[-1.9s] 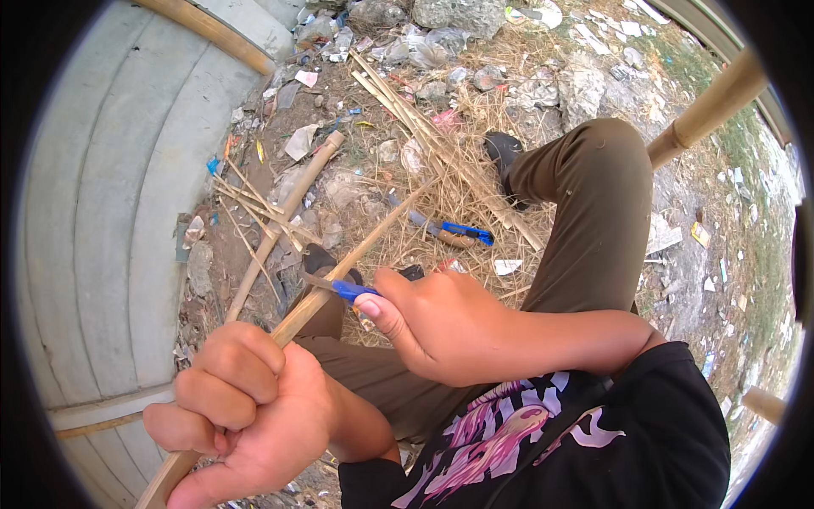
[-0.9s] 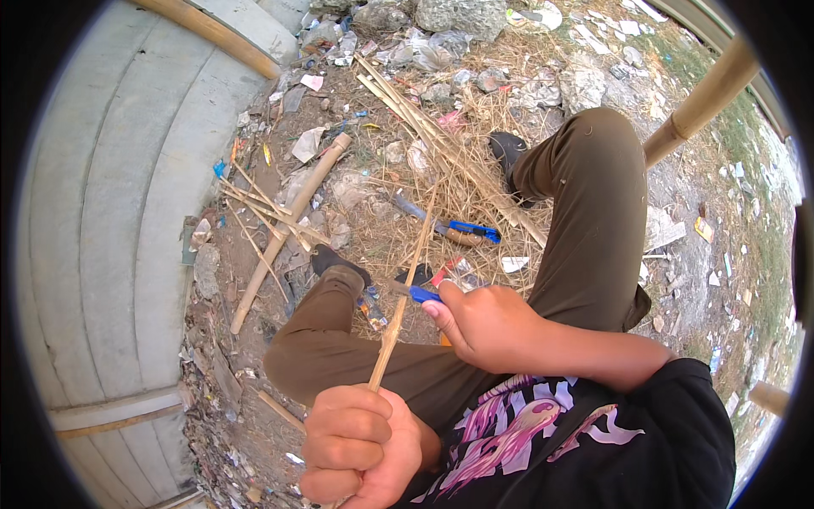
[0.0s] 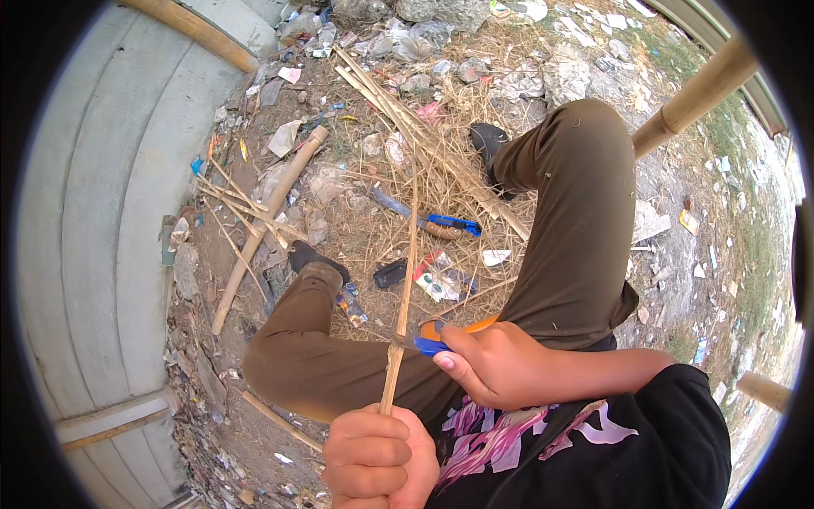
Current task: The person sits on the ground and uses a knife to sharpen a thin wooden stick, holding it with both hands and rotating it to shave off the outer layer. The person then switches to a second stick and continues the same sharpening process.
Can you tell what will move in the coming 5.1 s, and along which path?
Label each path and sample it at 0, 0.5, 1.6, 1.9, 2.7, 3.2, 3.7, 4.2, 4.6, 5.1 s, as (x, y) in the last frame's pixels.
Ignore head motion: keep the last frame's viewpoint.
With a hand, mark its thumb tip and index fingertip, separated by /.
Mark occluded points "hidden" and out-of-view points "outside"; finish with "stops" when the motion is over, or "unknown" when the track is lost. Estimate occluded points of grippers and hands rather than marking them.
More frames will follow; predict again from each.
thin bamboo stick: (394, 356) (379, 355) (383, 352) (373, 350) (361, 344) (343, 345) (314, 346) (319, 341) (318, 346) (307, 355)
blue utility knife: (430, 346) (415, 349) (418, 278) (408, 331) (399, 252) (390, 248) (371, 255) (378, 241) (376, 235) (349, 299)
left hand: outside/(388, 498) outside/(375, 499) outside/(371, 501) outside/(359, 493) outside/(344, 493) outside/(322, 489) outside/(269, 474) outside/(246, 481) outside/(283, 474) outside/(274, 463)
right hand: (440, 359)/(460, 349) (419, 368)/(449, 353) (427, 292)/(448, 291) (419, 343)/(436, 334) (402, 260)/(421, 266) (395, 252)/(412, 261) (378, 259)/(399, 268) (385, 245)/(402, 256) (385, 239)/(404, 253) (358, 305)/(378, 302)

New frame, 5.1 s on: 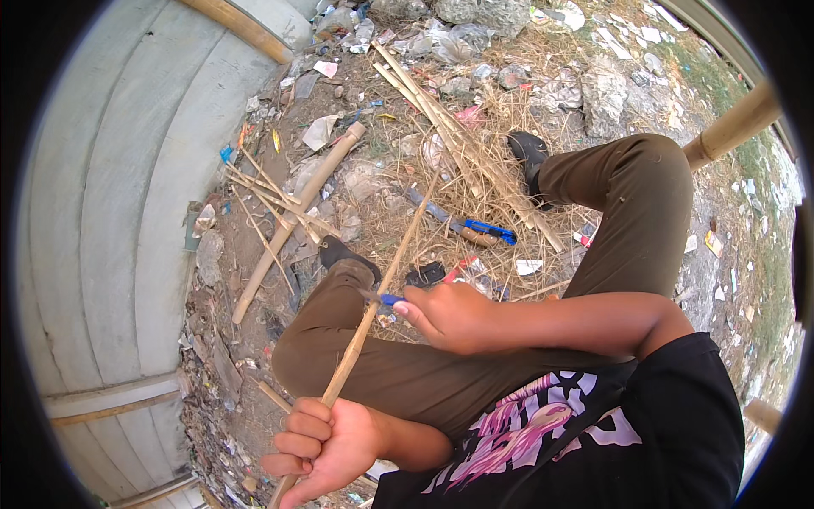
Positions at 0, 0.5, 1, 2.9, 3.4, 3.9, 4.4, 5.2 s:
thin bamboo stick: (350, 356) (352, 364) (354, 354) (365, 347) (376, 347) (389, 346) (394, 347) (416, 349)
blue utility knife: (390, 300) (379, 339) (391, 303) (425, 226) (431, 217) (441, 213) (429, 285) (442, 312)
left hand: outside/(307, 464) outside/(311, 467) outside/(309, 459) outside/(321, 463) outside/(326, 460) outside/(346, 469) outside/(362, 471) outside/(396, 470)
right hand: (401, 307)/(419, 305) (392, 344)/(419, 336) (395, 320)/(419, 313) (430, 231)/(442, 252) (434, 224)/(450, 243) (441, 219)/(453, 239) (442, 289)/(466, 301) (454, 322)/(475, 324)

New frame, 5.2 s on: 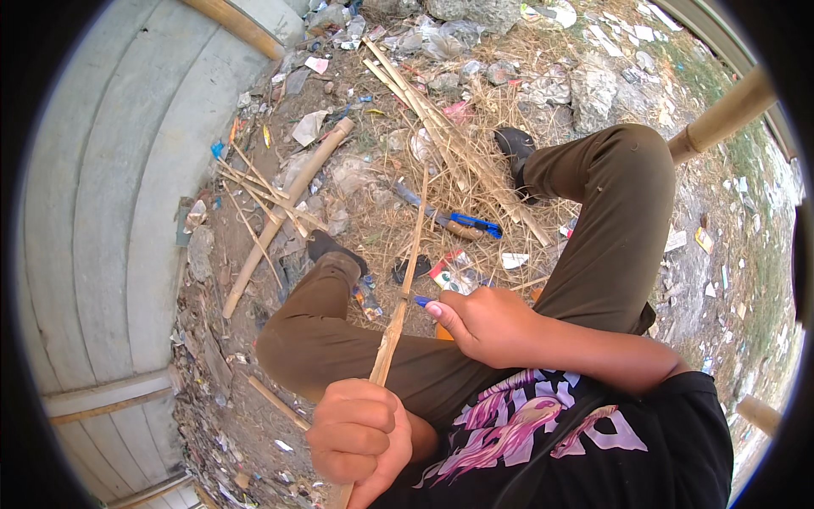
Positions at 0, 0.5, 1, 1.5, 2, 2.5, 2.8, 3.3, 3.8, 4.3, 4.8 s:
thin bamboo stick: (392, 335) (374, 339) (354, 335) (341, 338) (343, 335) (329, 331) (330, 329) (333, 331) (333, 321) (336, 326) (346, 332)
blue utility knife: (422, 302) (415, 308) (403, 293) (371, 319) (376, 298) (378, 261) (404, 232) (395, 237) (392, 229) (411, 211) (411, 220)
left hand: outside/(372, 456) outside/(349, 457) (281, 508)/(309, 446) (268, 500)/(296, 442) (269, 502)/(295, 442) (253, 495)/(279, 434) (247, 491)/(275, 434) (252, 496)/(282, 441) (257, 499)/(283, 439) (254, 490)/(288, 443) outside/(306, 448)
right hand: (434, 312)/(457, 315) (424, 318)/(444, 319) (402, 313)/(429, 313) (383, 322)/(413, 315) (386, 303)/(418, 301) (383, 272)/(410, 273) (397, 253)/(422, 259) (400, 244)/(421, 253) (404, 232)/(419, 243) (414, 217)/(429, 232) (413, 225)/(431, 234)

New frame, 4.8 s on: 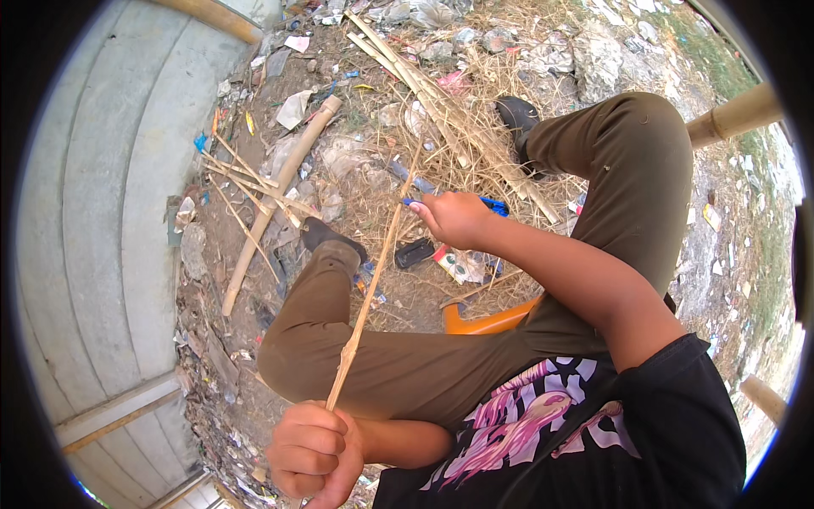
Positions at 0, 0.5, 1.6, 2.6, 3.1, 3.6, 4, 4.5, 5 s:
thin bamboo stick: (350, 349) (346, 350) (340, 354) (335, 342) (333, 343) (334, 346) (324, 349) (324, 363) (339, 363)
blue utility knife: (410, 201) (406, 203) (410, 206) (412, 191) (452, 185) (521, 192) stops
machete with wooden handle: (418, 182) (418, 182) (418, 182) (418, 182) (418, 182) (433, 193) (455, 221) (455, 312) (437, 236)
left hand: outside/(321, 478) outside/(309, 465) outside/(304, 472) (263, 505)/(285, 451) outside/(288, 457) outside/(303, 473) (263, 507)/(287, 453) (269, 504)/(291, 447) outside/(302, 455)
right hand: (414, 208)/(433, 216) (416, 208)/(434, 221) (416, 210)/(434, 225) (410, 200)/(427, 223) (458, 183)/(472, 201) (465, 216)/(461, 205) (465, 218)/(471, 211) (536, 189)/(553, 183) (452, 215)/(463, 215)

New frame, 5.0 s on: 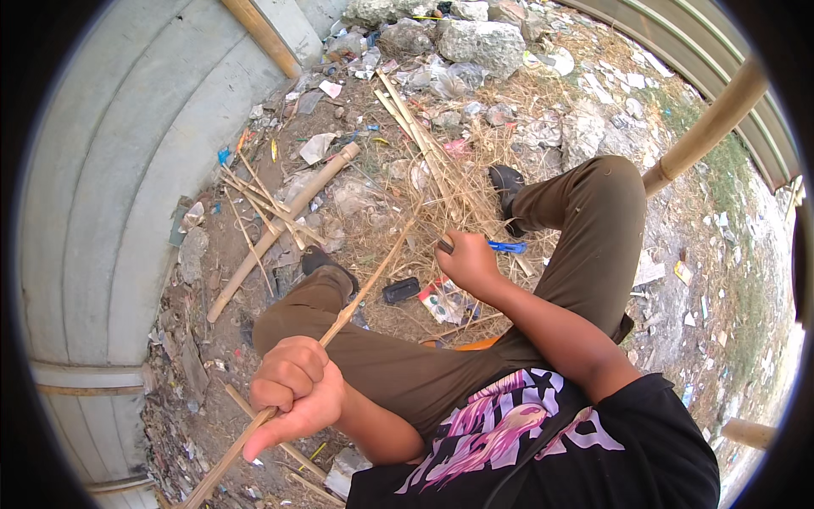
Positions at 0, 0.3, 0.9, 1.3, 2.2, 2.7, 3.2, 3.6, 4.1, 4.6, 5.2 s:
thin bamboo stick: (345, 316) (356, 321) (351, 314) (331, 295) (345, 201) (273, 230) (337, 152) (319, 172) (272, 199) (267, 214) (250, 216)
machete with wooden handle: (434, 238) (446, 252) (426, 227) (444, 211) (456, 222) (388, 207) (426, 210) (423, 208) (395, 210) (430, 216) (390, 210)
left hand: (243, 457)/(286, 401) (255, 465)/(300, 403) (255, 459)/(300, 399) (224, 448)/(260, 383) (160, 297)/(235, 232) unknown
right hand: (443, 249)/(452, 251) (457, 262)/(465, 262) (447, 263)/(454, 260) (447, 255)/(455, 257) (443, 252)/(450, 256) (407, 270)/(418, 271) (428, 260)/(434, 269) (424, 265)/(430, 275) (407, 269)/(415, 276) (419, 267)/(426, 274) (397, 263)/(403, 267)

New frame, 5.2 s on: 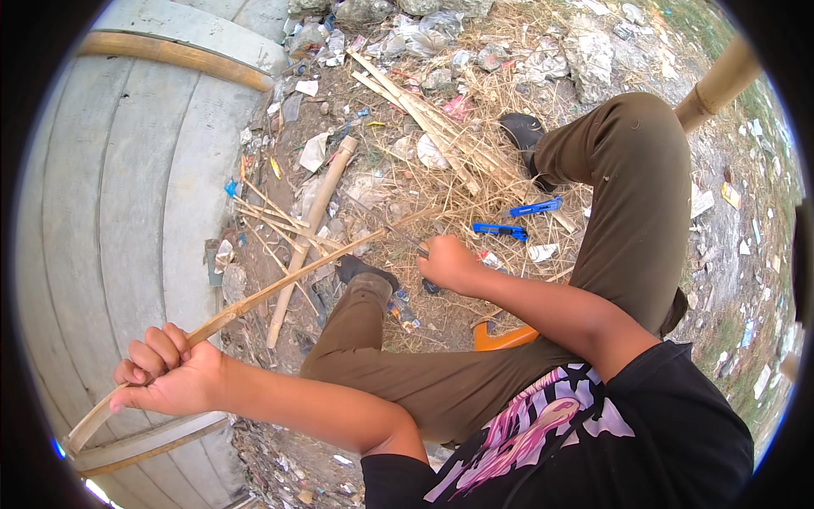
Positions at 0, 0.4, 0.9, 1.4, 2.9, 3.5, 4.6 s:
thin bamboo stick: (242, 307) (246, 311) (247, 308) (265, 298) (233, 318) (240, 329) (259, 313)
machete with wooden handle: (388, 230) (373, 234) (422, 233) (399, 230) (450, 229) (444, 222) (401, 239)
left hand: (109, 412)/(143, 375) (113, 416)/(148, 381) (111, 413)/(148, 381) (111, 409)/(147, 378) (114, 394)/(148, 364) (126, 405)/(162, 380) (127, 392)/(161, 374)
right hand: (424, 261)/(432, 262) (422, 266)/(429, 264) (443, 261)/(450, 260) (436, 265)/(443, 262) (484, 250)/(493, 248) (472, 260)/(476, 257) (460, 266)/(465, 259)

